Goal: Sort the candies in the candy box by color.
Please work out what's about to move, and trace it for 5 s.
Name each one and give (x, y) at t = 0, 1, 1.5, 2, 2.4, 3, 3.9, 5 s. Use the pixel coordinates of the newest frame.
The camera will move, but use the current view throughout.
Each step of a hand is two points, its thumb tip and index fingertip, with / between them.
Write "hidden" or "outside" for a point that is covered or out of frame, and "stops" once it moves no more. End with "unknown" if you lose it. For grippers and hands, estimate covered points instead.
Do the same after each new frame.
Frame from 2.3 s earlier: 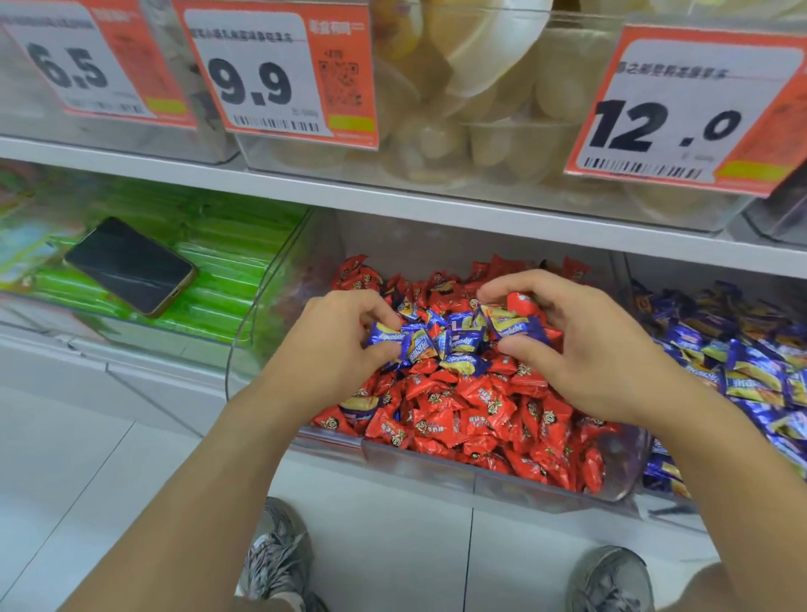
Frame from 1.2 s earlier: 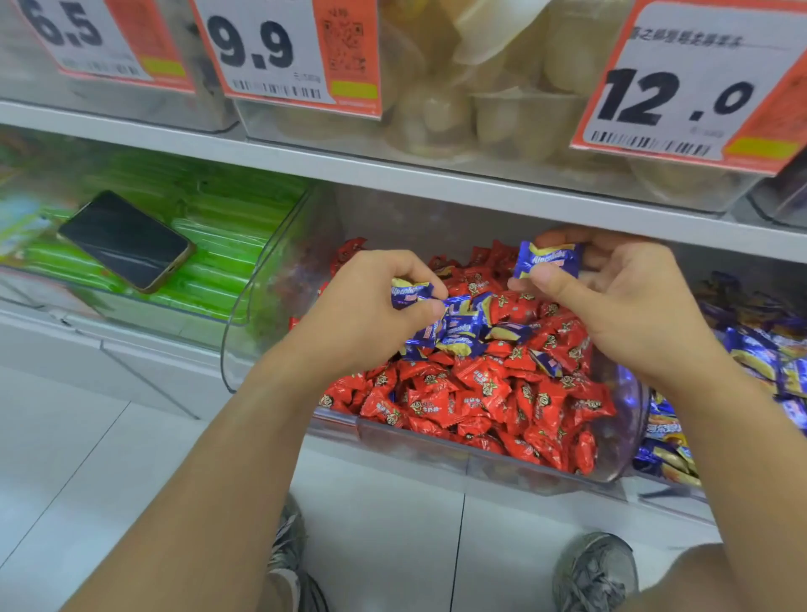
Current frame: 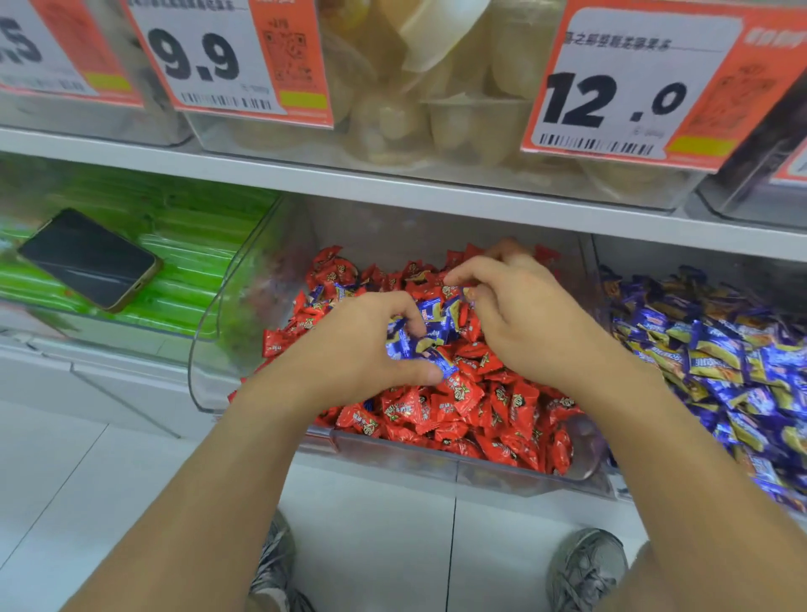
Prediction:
bunch of blue wrapped candies: (403, 341) (438, 312) (743, 357) hidden hidden hidden hidden hidden
bunch of blue wrapped candies: hidden (524, 298) outside hidden hidden hidden hidden hidden
bunch of blue wrapped candies: hidden hidden hidden hidden (361, 322) (349, 342) (379, 349) (310, 296)
bunch of blue wrapped candies: hidden hidden hidden (507, 365) (491, 335) (465, 290) (433, 283) (377, 328)
left hand: (444, 372)/(422, 339) (452, 279)/(466, 290) (754, 382)/(779, 309) (463, 381)/(466, 326) (404, 353)/(402, 318) (371, 364)/(377, 325) (394, 366)/(382, 329) (303, 300)/(300, 270)
right hand: (477, 287)/(446, 282) (536, 287)/(535, 307) outside (610, 327)/(566, 309) (432, 391)/(426, 308) (432, 293)/(432, 282) (424, 277)/(418, 274) (350, 357)/(390, 329)

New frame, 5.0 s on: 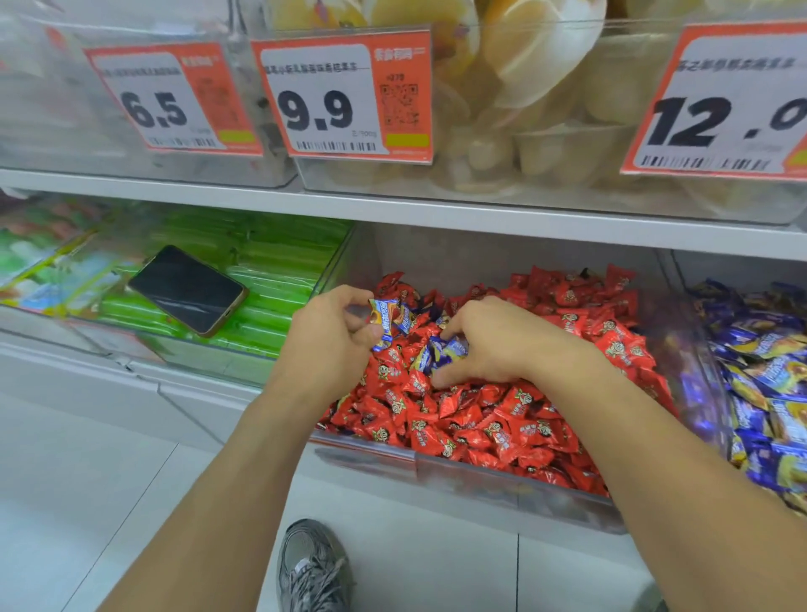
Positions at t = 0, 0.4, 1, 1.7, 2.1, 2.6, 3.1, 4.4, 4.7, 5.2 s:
bunch of blue wrapped candies: (385, 321) (392, 308) (422, 359) (400, 333) (499, 346) (792, 341) hidden hidden hidden hidden
bunch of blue wrapped candies: (445, 351) (471, 321) (455, 356) (480, 322) (559, 343) outside hidden hidden hidden hidden
left hand: (379, 324)/(374, 296) (392, 309)/(382, 289) (439, 367)/(427, 352) (398, 317)/(392, 323) (513, 310)/(510, 287) (805, 332)/(799, 308) (646, 362)/(621, 334) (395, 336)/(358, 334) (404, 333)/(361, 325) (402, 323)/(357, 304)
right hand: (423, 380)/(458, 352) (448, 327)/(459, 337) (442, 378)/(437, 358) (438, 328)/(439, 331) (518, 301)/(508, 296) outside outside (414, 329)/(394, 284) (398, 341)/(368, 279) (415, 357)/(372, 315)

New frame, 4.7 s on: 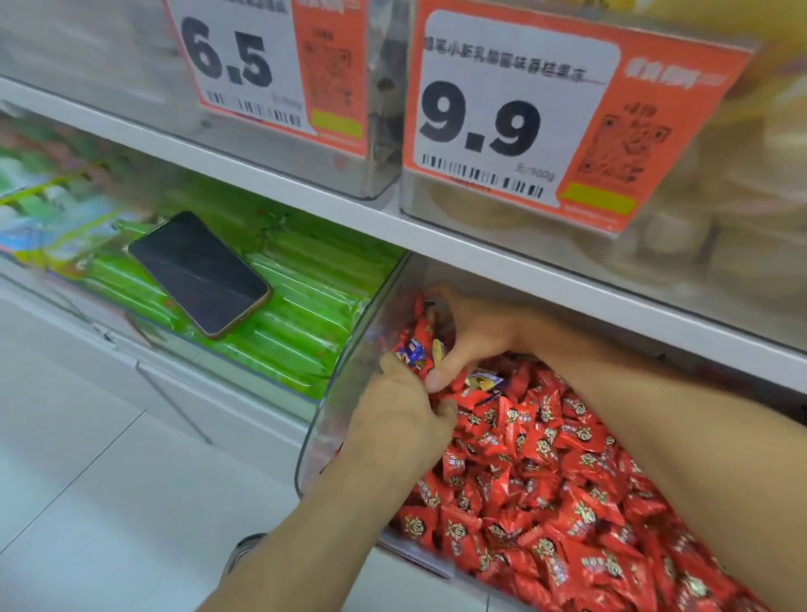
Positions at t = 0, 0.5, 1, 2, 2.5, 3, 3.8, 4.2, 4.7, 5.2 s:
bunch of blue wrapped candies: hidden hidden (509, 415) (553, 404) (537, 423) (551, 507) (534, 521) (587, 457) outside hidden
bunch of blue wrapped candies: (434, 353) (448, 360) (597, 445) (639, 551) (653, 432) (645, 433) (628, 464) (696, 465) outside hidden
left hand: (447, 386)/(396, 361) (449, 376)/(397, 335) (568, 451)/(553, 411) (575, 418)/(572, 403) (555, 405)/(543, 417) (636, 611)/(563, 532) (567, 573)/(538, 529) (650, 502)/(625, 469) outside (805, 522)/(760, 455)
right hand: (436, 391)/(412, 305) (456, 418)/(413, 355) (558, 478)/(546, 418) (610, 546)/(625, 515) (649, 447)/(610, 412) (600, 448)/(621, 438) (587, 477)/(599, 460) (676, 471)/(661, 442) outside outside

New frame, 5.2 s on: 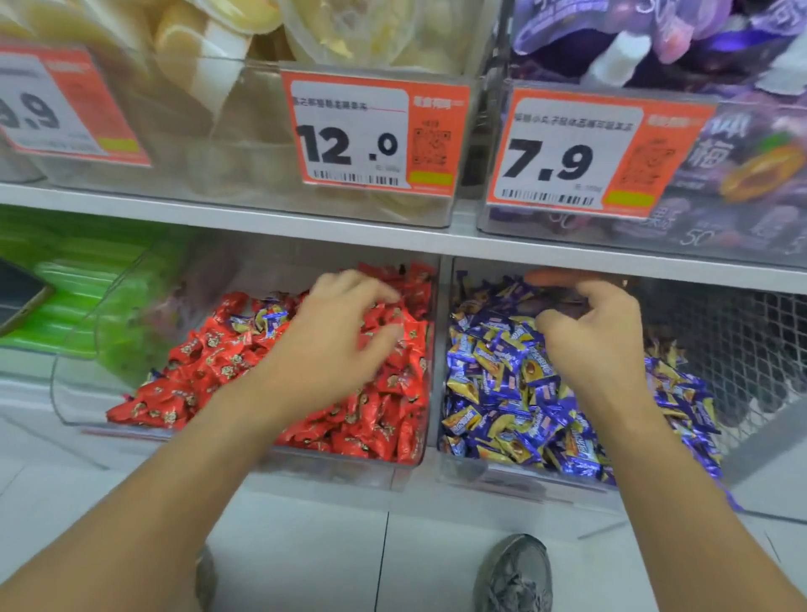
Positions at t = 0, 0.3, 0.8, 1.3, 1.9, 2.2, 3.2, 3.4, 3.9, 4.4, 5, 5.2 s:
bunch of blue wrapped candies: hidden hidden hidden hidden (246, 347) (249, 328) (263, 316) (277, 309) (276, 314) (286, 359) (237, 317) (228, 323)
bunch of blue wrapped candies: hidden hidden hidden hidden (340, 386) (340, 386) (340, 398) (336, 364) (376, 369) (374, 361) (329, 352) (316, 349)
left hand: (398, 328)/(395, 300) (290, 362)/(282, 335) (265, 378)/(270, 346) (228, 330)/(231, 325) (246, 353)/(253, 329) (261, 334)/(267, 319) (270, 311)/(292, 293) (292, 312)/(305, 276) (310, 326)/(292, 322) (309, 389)/(302, 370) (264, 327)/(259, 318) (255, 330)/(239, 335)
right hand: (544, 317)/(528, 293) (388, 313)/(365, 308) (232, 327)/(246, 283) (253, 345)/(232, 328) (269, 379)/(257, 333) (309, 343)/(283, 313) (313, 413)/(308, 357) (325, 366)/(312, 324) (328, 374)/(345, 343) (353, 336)/(340, 335) (294, 349)/(315, 309) (264, 347)/(301, 328)

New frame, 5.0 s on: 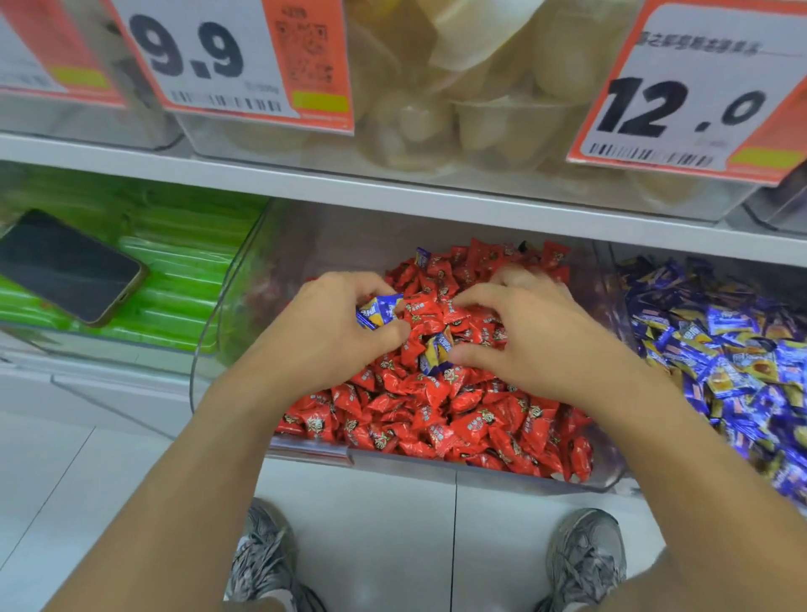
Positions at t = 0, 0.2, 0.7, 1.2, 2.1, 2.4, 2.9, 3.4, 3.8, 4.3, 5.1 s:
bunch of blue wrapped candies: (378, 312) (367, 318) (372, 299) (667, 317) hidden hidden hidden hidden hidden hidden hidden
bunch of blue wrapped candies: (465, 347) (447, 343) (480, 301) (695, 318) hidden hidden hidden hidden hidden hidden hidden
blue and yellow wrapped candy: hidden hidden hidden (340, 308) (340, 308) (340, 308) (336, 299) (371, 282) (442, 310) (463, 349) (570, 293)
blue and yellow wrapped candy: (265, 373) (265, 373) (265, 373) (265, 373) (265, 373) (265, 373) (295, 355) (323, 337) (346, 323) (432, 330) hidden
left hand: (410, 324)/(402, 313) (400, 328)/(379, 333) (408, 289)/(392, 311) (722, 312)/(696, 330) (420, 391)/(361, 338) (393, 390)/(355, 337) (308, 339)/(291, 331) (373, 361)/(325, 313) (365, 342)/(365, 297) (441, 324)/(463, 288) (422, 274)/(416, 259)
right hand: (444, 350)/(451, 300) (409, 346)/(435, 320) (460, 306)/(446, 285) (670, 318)/(684, 306) (511, 365)/(499, 339) (311, 311)/(312, 263) (340, 337)/(324, 308) (366, 304)/(342, 270) (425, 318)/(411, 297) (447, 314)/(435, 299) (536, 286)/(546, 278)

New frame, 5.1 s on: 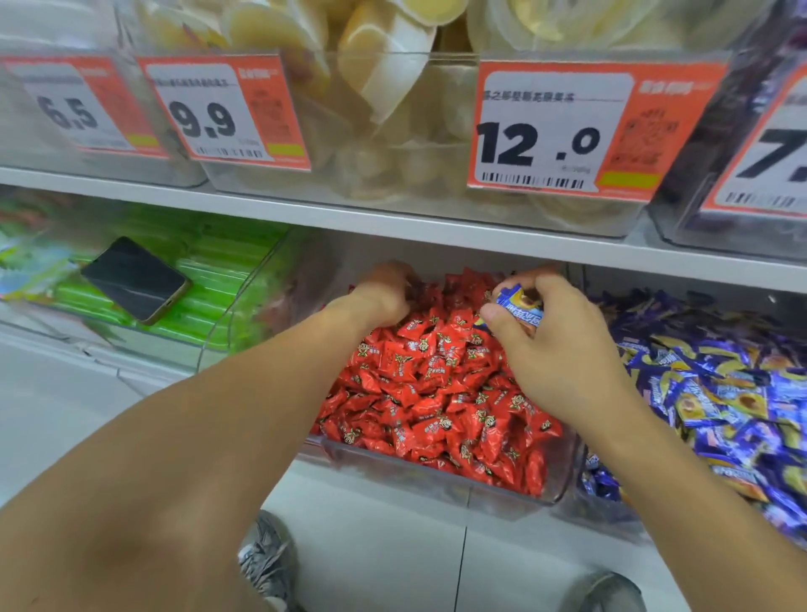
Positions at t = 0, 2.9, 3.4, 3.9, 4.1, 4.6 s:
left hand: (419, 299)/(417, 286) (251, 416)/(264, 406) unknown

